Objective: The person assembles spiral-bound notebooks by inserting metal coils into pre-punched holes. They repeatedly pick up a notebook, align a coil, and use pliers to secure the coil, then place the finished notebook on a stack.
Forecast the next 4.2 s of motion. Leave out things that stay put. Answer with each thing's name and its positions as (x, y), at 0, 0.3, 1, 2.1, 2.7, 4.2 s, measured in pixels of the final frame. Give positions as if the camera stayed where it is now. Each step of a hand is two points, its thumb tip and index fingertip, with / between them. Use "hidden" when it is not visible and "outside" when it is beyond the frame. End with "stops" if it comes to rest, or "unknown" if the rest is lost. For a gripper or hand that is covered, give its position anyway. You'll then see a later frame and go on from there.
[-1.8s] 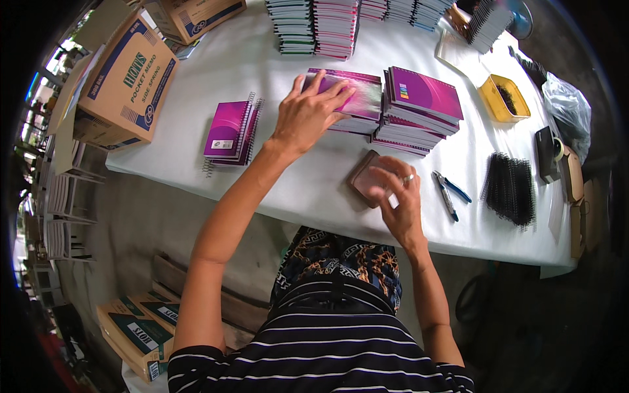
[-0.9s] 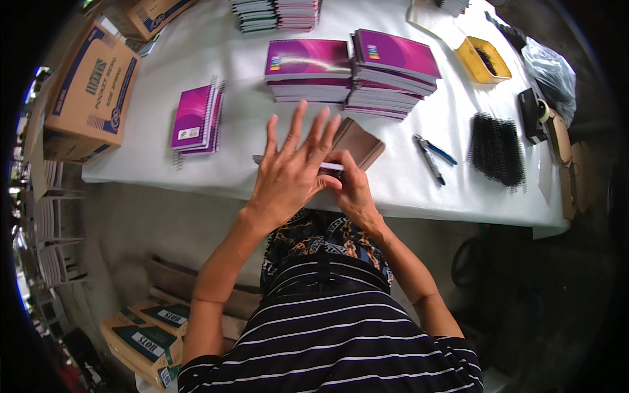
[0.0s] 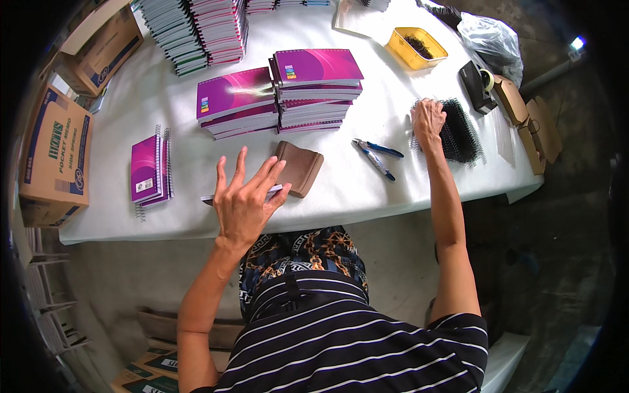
brown pad: (297, 168) (297, 168) (297, 168) (297, 168) (297, 168) (282, 174)
black metal coil: hidden hidden (418, 122) (306, 175) (308, 190) (292, 194)
left hand: (285, 185)/(280, 162) (280, 189)/(280, 152) (269, 201)/(282, 170) (270, 188)/(277, 149) (283, 201)/(288, 161) (254, 202)/(246, 149)
right hand: (418, 108)/(423, 108) (419, 106)/(424, 105) (418, 104)/(422, 103) (303, 179)/(296, 172) (301, 189)/(297, 183) (300, 175)/(268, 172)

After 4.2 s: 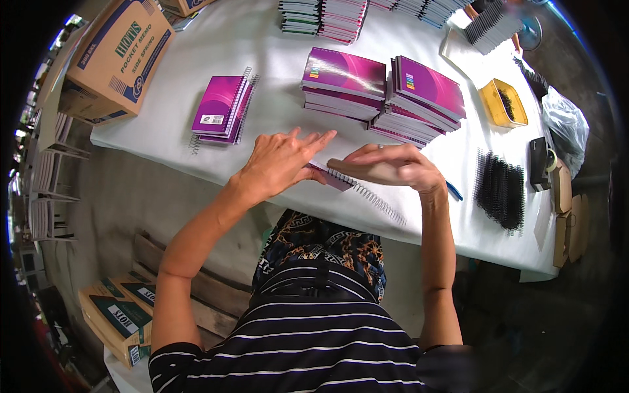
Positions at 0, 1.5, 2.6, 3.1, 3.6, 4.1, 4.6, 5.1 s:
purple notebook: (314, 172) (316, 170) (322, 151) (305, 156) (210, 81) (221, 108) stops
purple notebook: (345, 73) (345, 73) (345, 73) (345, 73) (345, 73) (339, 72) (310, 140) (319, 173)
brown pad: (369, 171) (361, 151) (385, 165) stops
blue-handled pliers: (453, 191) (453, 191) (340, 204) (427, 175) (445, 181) stops
black metal coil: (364, 192) (325, 164) (333, 154) (310, 154) (191, 85) (198, 111) (199, 105) (199, 105)
left hand: (320, 183)/(335, 130) (298, 168)/(305, 136) (331, 177)/(326, 142) (295, 177)/(296, 136) (160, 80)/(192, 50) (221, 92)/(210, 65) (291, 117)/(309, 105) (322, 187)/(319, 114)
right hand: (385, 179)/(351, 162) (361, 155)/(356, 141) (332, 210)/(339, 187) (419, 186)/(423, 176) (222, 115)/(219, 96) (339, 93)/(341, 67) (334, 164)/(336, 131) (329, 182)/(338, 171)

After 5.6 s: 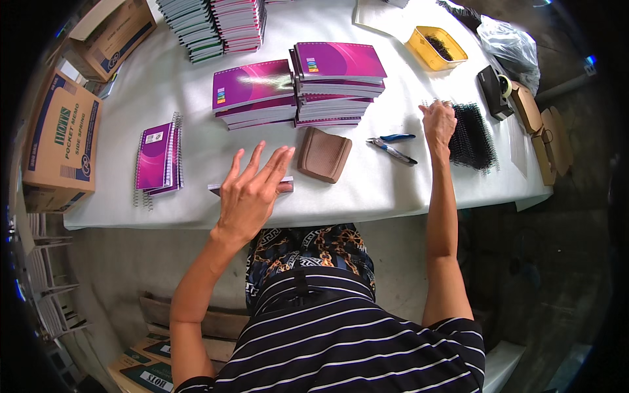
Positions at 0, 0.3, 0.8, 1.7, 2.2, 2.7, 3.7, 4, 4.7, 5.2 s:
purple notebook: (252, 186) (249, 190) (251, 188) (251, 192) (249, 186) (258, 182) (268, 173) (270, 177) (262, 179) (243, 166)
brown pad: (324, 154) (324, 154) (324, 154) (320, 153) (294, 169) (290, 164) (277, 153) (260, 160) (294, 157) (294, 157)
black metal coil: hidden (429, 116) (328, 172) (328, 195) (318, 182) (310, 182) (294, 167) (281, 171) (270, 173) (249, 166)
left hand: (286, 185)/(291, 148) (292, 185)/(291, 151) (293, 187)/(293, 150) (293, 201)/(299, 156) (272, 194)/(267, 141) (273, 192)/(266, 146) (264, 178)/(230, 124) (265, 179)/(228, 126) (245, 190)/(258, 160) (246, 193)/(232, 156)
right hand: (422, 107)/(428, 108) (429, 108)/(430, 103) (311, 180)/(306, 166) (323, 179)/(322, 148) (316, 165)/(295, 162) (307, 162)/(290, 158) (301, 151)/(279, 152) (283, 152)/(273, 151) (270, 181)/(267, 157) (387, 148)/(389, 126)

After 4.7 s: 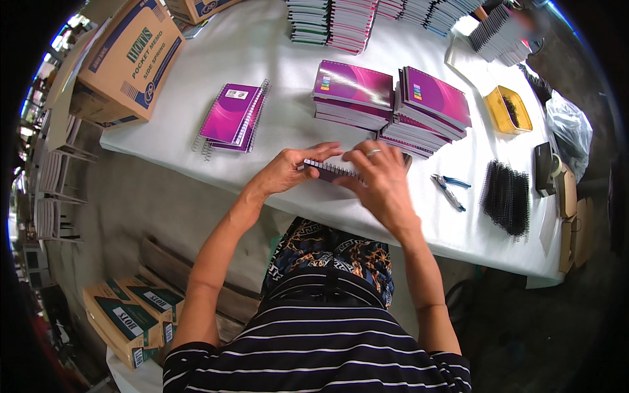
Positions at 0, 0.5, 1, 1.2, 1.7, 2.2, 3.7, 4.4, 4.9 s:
purple notebook: (339, 174) (326, 155) (329, 158) (328, 157) (247, 106) (235, 105) stops
purple notebook: (354, 84) (354, 84) (354, 84) (354, 84) (354, 84) (355, 84) (338, 177) (334, 175) (333, 174)
blue-handled pliers: (449, 189) (448, 185) (351, 207) (347, 204) (447, 180) (466, 201) stops
black metal coil: (346, 172) (330, 157) (339, 160) (339, 160) (258, 106) stops
black metal coil: hidden hidden hidden hidden hidden hidden (487, 182) (397, 187) (393, 187)
left hand: (320, 177)/(337, 155) (318, 180)/(319, 142) (328, 186)/(330, 151) (325, 186)/(329, 150) (251, 137)/(250, 99) (300, 100)/(285, 78) (363, 192)/(385, 161) (364, 189)/(383, 155) (365, 188)/(383, 151)
right hand: (344, 179)/(351, 157) (446, 189)/(454, 170) (342, 216)/(348, 193) (339, 213)/(344, 194) (443, 186)/(445, 180) (357, 116)/(357, 92) (486, 173)/(492, 175) (394, 187)/(391, 177) (390, 188)/(397, 186)

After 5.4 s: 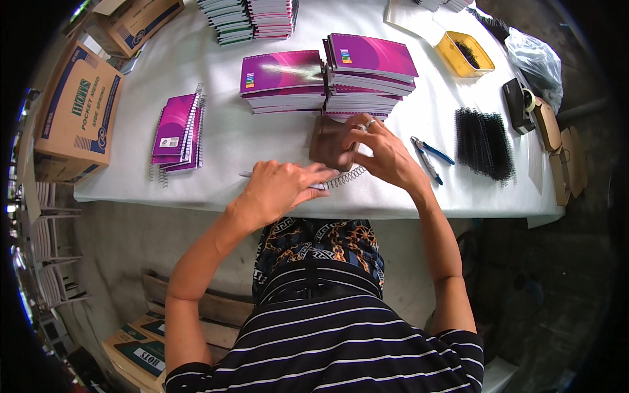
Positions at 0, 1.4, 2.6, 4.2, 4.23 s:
purple notebook: (285, 181) (293, 163) (298, 159) (219, 141) (204, 130)
brown pad: (333, 143) (332, 145) (339, 133) (370, 147) (370, 147)
blue-handled pliers: (429, 156) (429, 156) (429, 156) (379, 158) (391, 147)
black metal coil: (346, 178) (334, 162) (307, 154) (229, 141) (215, 129)
left hand: (319, 198)/(329, 169) (302, 172)/(302, 111) (284, 161)/(281, 122) (218, 158)/(214, 121) (206, 156)/(200, 121)
right hand: (339, 161)/(351, 149) (344, 150)/(317, 142) (348, 138)/(334, 125) (369, 158)/(362, 147) (386, 151)/(380, 139)

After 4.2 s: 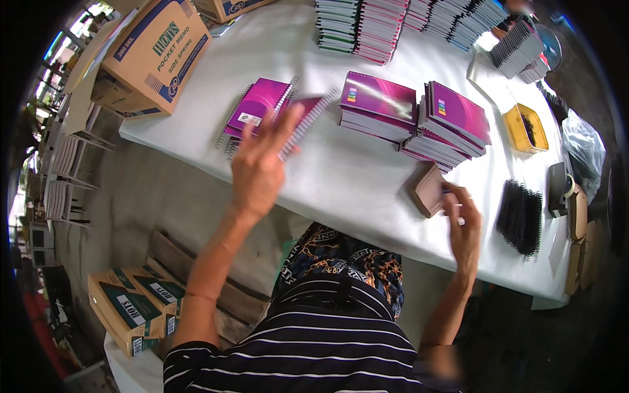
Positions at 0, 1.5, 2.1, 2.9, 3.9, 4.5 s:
purple notebook: (300, 118) (254, 116) (256, 115) (260, 110) stops
purple notebook: (379, 96) (379, 96) (379, 96) (371, 167) (357, 186) (358, 182)
blue-handled pliers: (450, 195) (476, 203) stops
black metal coil: (309, 122) (230, 119) (234, 119) (238, 113) stops
black metal coil: hidden hidden hidden hidden (503, 195) (426, 201)
left hand: (289, 143)/(300, 108) (285, 85)/(281, 78) (247, 70)/(253, 80) (354, 171)/(371, 139) (386, 201)/(407, 168) (385, 197)/(409, 166)
right hand: (447, 197)/(444, 185) (248, 167)/(240, 158) (273, 110)/(300, 83) (394, 188)/(423, 154) (500, 189)/(504, 190) (418, 202)/(416, 190)

